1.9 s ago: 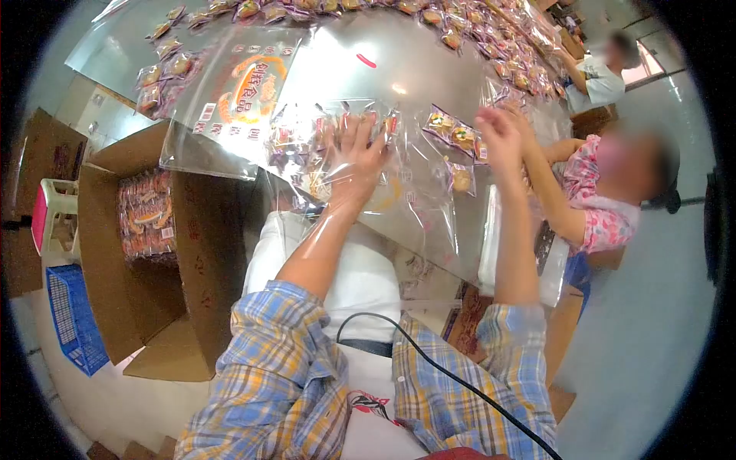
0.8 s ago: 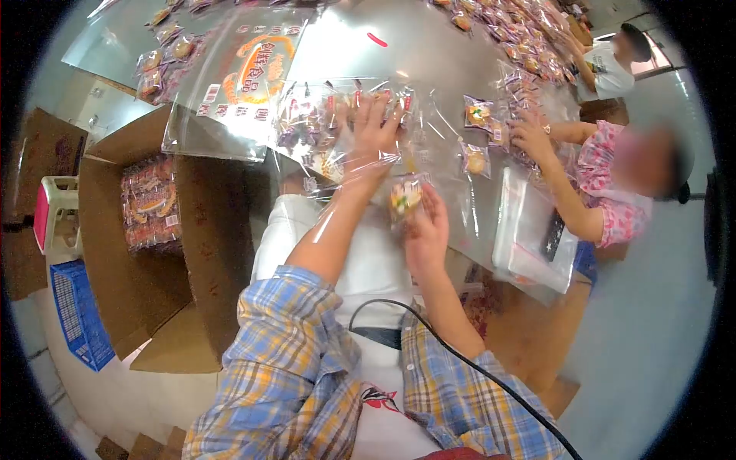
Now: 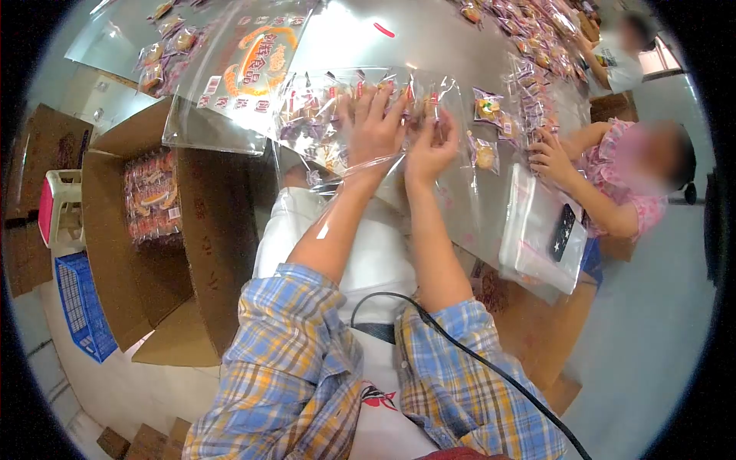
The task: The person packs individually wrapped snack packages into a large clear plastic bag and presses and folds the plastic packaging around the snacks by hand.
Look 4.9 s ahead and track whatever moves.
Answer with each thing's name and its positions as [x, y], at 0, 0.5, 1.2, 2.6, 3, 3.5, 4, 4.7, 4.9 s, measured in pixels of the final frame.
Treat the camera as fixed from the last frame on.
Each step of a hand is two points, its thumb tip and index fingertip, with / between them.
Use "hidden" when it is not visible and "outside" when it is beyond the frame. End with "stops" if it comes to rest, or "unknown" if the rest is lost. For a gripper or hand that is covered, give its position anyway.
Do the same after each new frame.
purple-edged wrapped snack: [432, 109] [429, 100] [425, 96] [425, 96] [425, 96] hidden hidden hidden hidden
purple-edged wrapped snack: [484, 155] [484, 155] [484, 155] [397, 226] [421, 175] [434, 189] [420, 116] [415, 91] [414, 89]
left hand: [403, 118]/[403, 100] [408, 121]/[408, 104] [406, 129]/[407, 102] [394, 118]/[396, 94] [393, 116]/[383, 88] [395, 117]/[375, 82] [386, 113]/[376, 92] [378, 114]/[372, 91] [381, 113]/[374, 86]
right hand: [426, 117]/[441, 109] [426, 109]/[439, 102] [499, 148]/[522, 131] [409, 235]/[400, 213] [420, 178]/[429, 163] [448, 192]/[437, 178] [406, 109]/[429, 99] [401, 90]/[420, 89] [389, 94]/[404, 79]

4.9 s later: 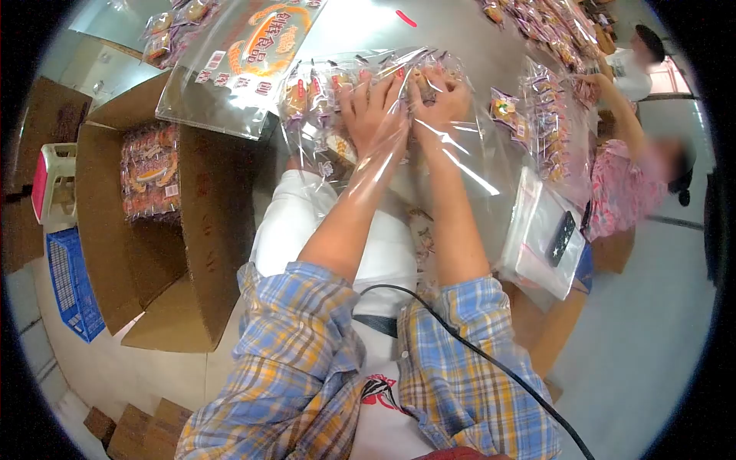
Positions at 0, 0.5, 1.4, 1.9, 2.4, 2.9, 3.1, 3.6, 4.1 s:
large clear plastic bag: [385, 132] [382, 132] [383, 136] [384, 135] [385, 136] [392, 136] [393, 142] [387, 142] [392, 148]
purple-edged wrapped snack: [437, 83] [443, 86] [445, 79] [456, 88] stops
left hand: [401, 103]/[398, 75] [405, 101]/[399, 74] [422, 119]/[427, 115] [420, 140]/[434, 130] [385, 125]/[330, 98] [385, 129]/[331, 121] [372, 115]/[338, 116] [355, 109]/[339, 105] [354, 115]/[355, 86]
right hand: [411, 85]/[428, 72] [433, 103]/[456, 81] [410, 105]/[420, 83] [390, 111]/[379, 81] [372, 112]/[378, 82] [392, 190]/[398, 165] [452, 341]/[449, 325] [483, 112]/[511, 102] [490, 134]/[504, 131]

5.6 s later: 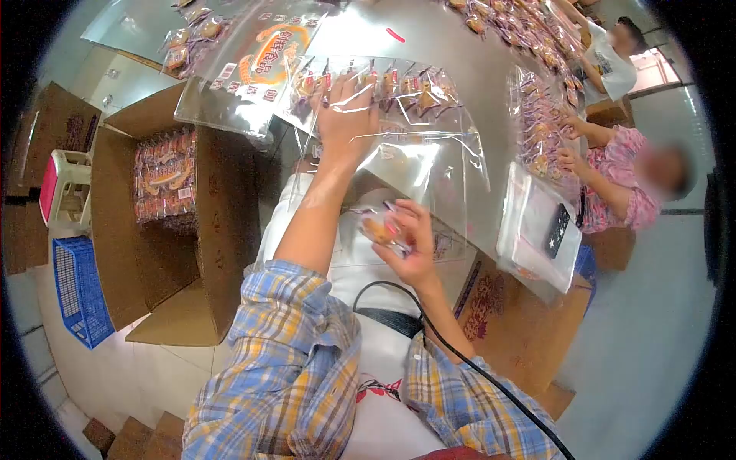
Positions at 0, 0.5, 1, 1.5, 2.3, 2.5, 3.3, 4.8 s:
large clear plastic bag: [382, 138] [377, 132] [373, 130] [375, 134] [377, 132] [378, 133] [373, 129] [382, 120]
pair of purple-edged wrapped snacks: [383, 229] [405, 114] [395, 102] [393, 93] [384, 92] [386, 88] [391, 90] [414, 76]
left hand: [374, 107]/[373, 82] [381, 104]/[368, 81] [363, 105]/[363, 85] [368, 98]/[360, 79] [362, 101]/[356, 87] [363, 102]/[354, 89] [378, 103]/[376, 73] [393, 79]/[390, 73]
right hand: [376, 243]/[389, 214] [402, 117]/[411, 115] [386, 102]/[402, 82] [385, 105]/[405, 86] [395, 108]/[389, 80] [393, 106]/[398, 82] [391, 105]/[390, 74] [408, 86]/[421, 56]

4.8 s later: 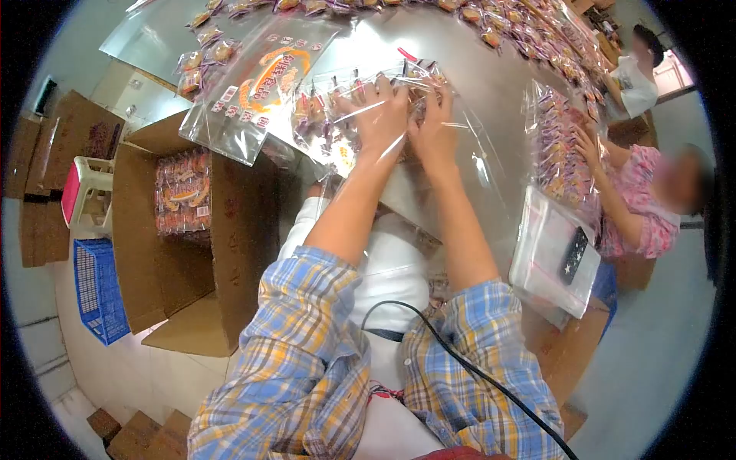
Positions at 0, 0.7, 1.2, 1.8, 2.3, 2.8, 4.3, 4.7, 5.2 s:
large clear plastic bag: [389, 147] [393, 143] [387, 153] [382, 158] [378, 159] [379, 154] [384, 175] stops
left hand: [400, 103]/[397, 96] [394, 99]/[393, 89] [399, 115]/[396, 90] [397, 123]/[399, 92] [381, 111]/[375, 89] [389, 114]/[397, 92] [452, 157]/[469, 143] [453, 147]/[458, 134] [460, 146]/[457, 136]
right hand: [415, 110]/[427, 78] [417, 122]/[422, 90] [421, 172]/[426, 136] [408, 128]/[427, 88] [405, 134]/[418, 97] [407, 126]/[413, 97] [399, 209]/[407, 193] stops

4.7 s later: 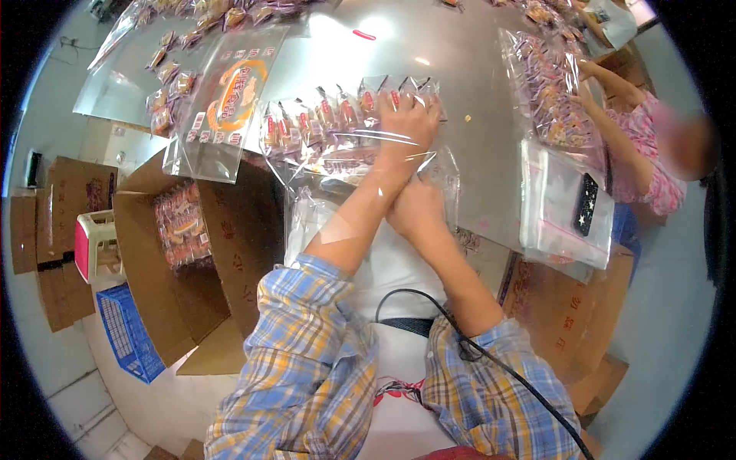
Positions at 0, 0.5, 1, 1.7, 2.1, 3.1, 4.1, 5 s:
left hand: [429, 116]/[431, 102] [435, 114]/[430, 105] [425, 139]/[429, 120] [309, 156]/[305, 123] [305, 143]/[287, 120] [290, 237]/[292, 211] [354, 307]/[360, 308] [374, 122]/[357, 94]
right hand: [387, 192]/[396, 177] [387, 198]/[395, 177] [390, 198]/[396, 182] [389, 192]/[395, 161] [390, 190]/[396, 159] [300, 150]/[292, 123] [354, 159]/[353, 143] [369, 156]/[396, 126]

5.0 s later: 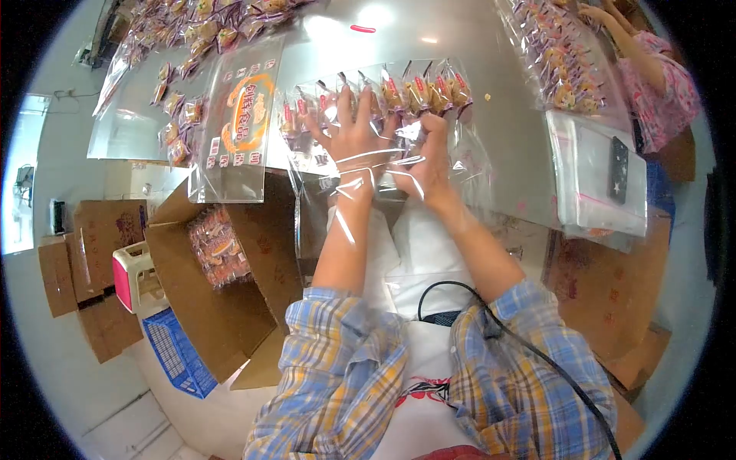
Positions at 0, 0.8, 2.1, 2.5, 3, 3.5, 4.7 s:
purple-edged wrapped snack: [412, 129] [392, 122] [385, 95] hidden hidden hidden hidden
left hand: [392, 118]/[368, 93] [367, 125]/[363, 98] [365, 112]/[346, 97] [364, 118]/[352, 100] [367, 115]/[352, 92] [370, 117]/[361, 93] [332, 132]/[325, 106]
right hand: [393, 154]/[415, 120] [385, 141]/[400, 105] [377, 110]/[375, 86] [371, 109]/[368, 80] [400, 123]/[405, 89] stops

